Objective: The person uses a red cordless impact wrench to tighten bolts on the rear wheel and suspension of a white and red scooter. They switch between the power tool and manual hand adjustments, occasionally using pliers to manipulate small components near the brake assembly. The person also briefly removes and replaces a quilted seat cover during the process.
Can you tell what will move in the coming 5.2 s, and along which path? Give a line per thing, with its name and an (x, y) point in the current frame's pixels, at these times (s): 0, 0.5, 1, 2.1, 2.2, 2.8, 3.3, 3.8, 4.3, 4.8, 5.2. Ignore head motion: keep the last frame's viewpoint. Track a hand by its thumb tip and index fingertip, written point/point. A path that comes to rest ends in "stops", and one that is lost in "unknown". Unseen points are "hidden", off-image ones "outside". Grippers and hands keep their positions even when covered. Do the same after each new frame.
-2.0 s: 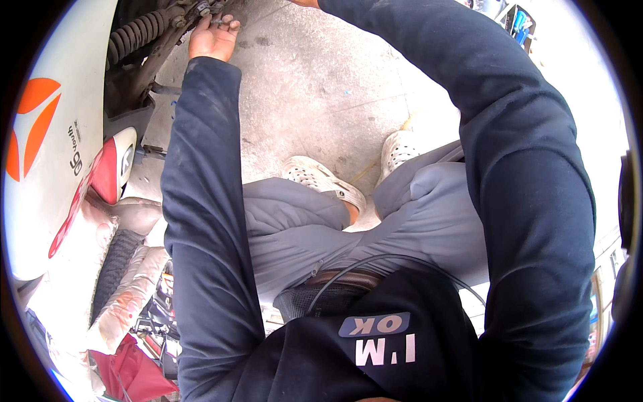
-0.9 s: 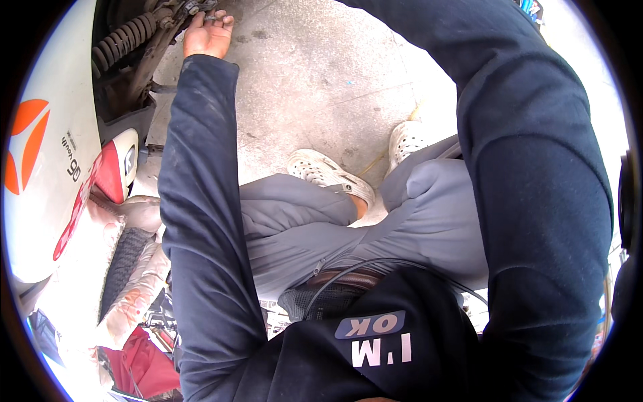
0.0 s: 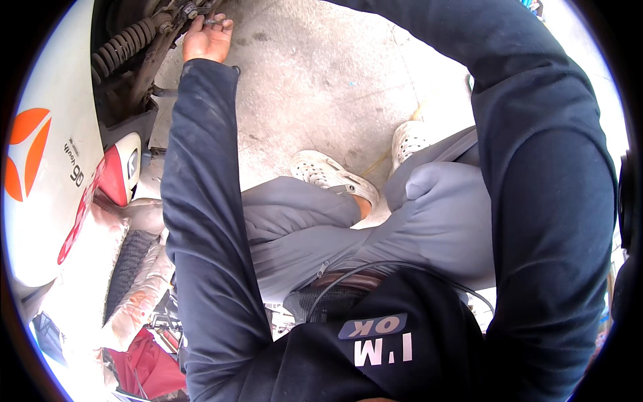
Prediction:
left hand: (196, 18)/(207, 13) (198, 18)/(208, 12) (196, 18)/(206, 11) (195, 19)/(205, 12) (195, 18)/(205, 11) (194, 30)/(203, 28) (193, 29)/(204, 30) (196, 26)/(198, 21) (190, 30)/(195, 23) (191, 27)/(204, 18) (197, 26)/(212, 15)
right hand: outside outside outside outside outside (326, 23)/(331, 9) (333, 13)/outside (341, 14)/outside (358, 16)/outside (358, 21)/outside (333, 11)/outside

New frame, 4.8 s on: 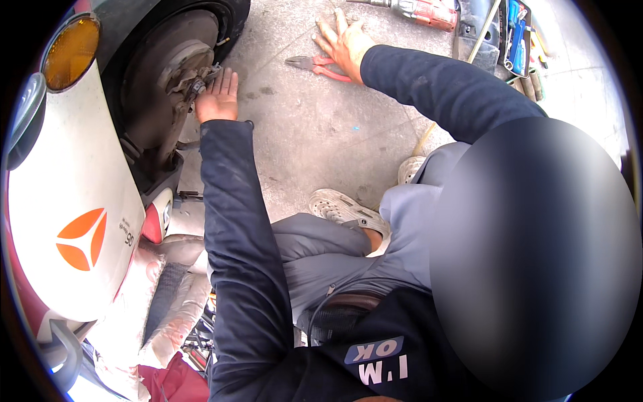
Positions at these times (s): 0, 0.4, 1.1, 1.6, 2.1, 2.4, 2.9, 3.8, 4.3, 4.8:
red cordless impact wrench: (426, 10) (426, 10) (426, 10) (426, 10) outside (518, 61) (521, 157) (530, 141) stops
dark gray plastic cover: (478, 36) (478, 36) (478, 36) (478, 36) (478, 36) (478, 36) (478, 36) (538, 74) (561, 163) (548, 203)
thin yellowish air hose: (484, 31) (484, 31) (484, 31) (484, 31) (484, 31) (484, 31) (484, 31) (484, 31) (484, 31) (558, 47)
left hand: (201, 84)/(211, 72) (206, 82)/(218, 69) (215, 144)/(219, 134) (209, 317)/(200, 261) (172, 321)/(162, 246) (182, 324)/(170, 265) (155, 276)/(147, 212) (187, 280)/(175, 220) (180, 277)/(170, 214) (171, 259)/(164, 199)
right hand: (352, 65)/(317, 35) (327, 65)/(320, 33) outside outside outside (499, 62)/(503, 74) (517, 155)/(521, 160) (485, 44)/(498, 40) (512, 108)/(515, 109) (472, 85)/(473, 86)

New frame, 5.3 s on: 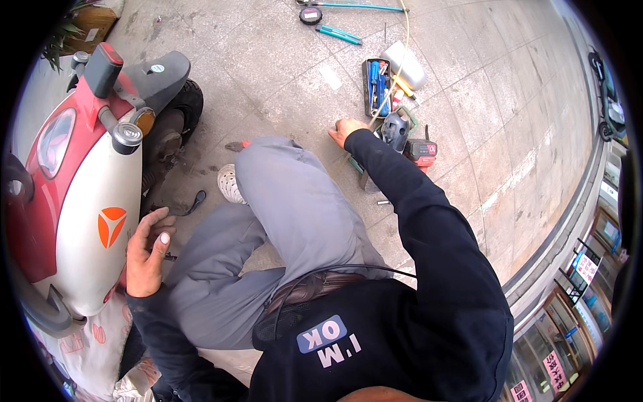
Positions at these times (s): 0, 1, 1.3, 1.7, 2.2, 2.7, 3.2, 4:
left hand: (168, 236)/(164, 211) (164, 254)/(156, 229) (165, 265)/(155, 236) (142, 267)/(130, 239) (154, 331)/(143, 308) (173, 245)/(172, 236) (218, 189)/(212, 176) (303, 156)/(321, 149)
right hand: (333, 133)/(341, 133) (341, 113)/(356, 106) (332, 109)/(339, 106) (310, 105)/(307, 99) (219, 150)/(221, 143) (239, 119)/(247, 103) (362, 213)/(376, 198) (410, 336)/(420, 335)

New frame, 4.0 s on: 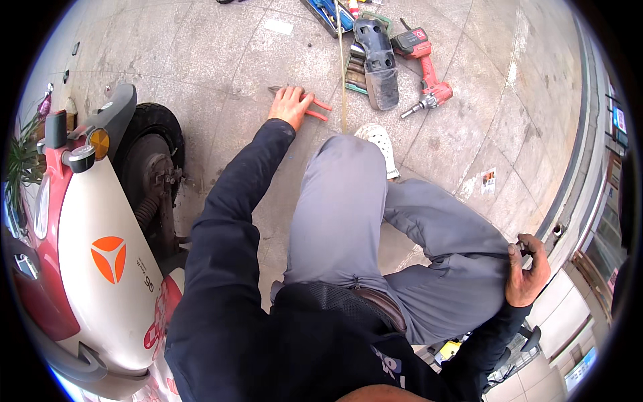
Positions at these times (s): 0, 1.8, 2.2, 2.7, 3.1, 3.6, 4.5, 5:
thin yellowish air hose: (341, 45) (341, 45) (341, 45) (341, 45) (341, 45) (341, 45) (341, 45) outside
left hand: (299, 110)/(311, 93) (65, 70)/(74, 79) (67, 101)/(81, 126) (59, 72)/(67, 90) (49, 79)/(59, 95) unknown

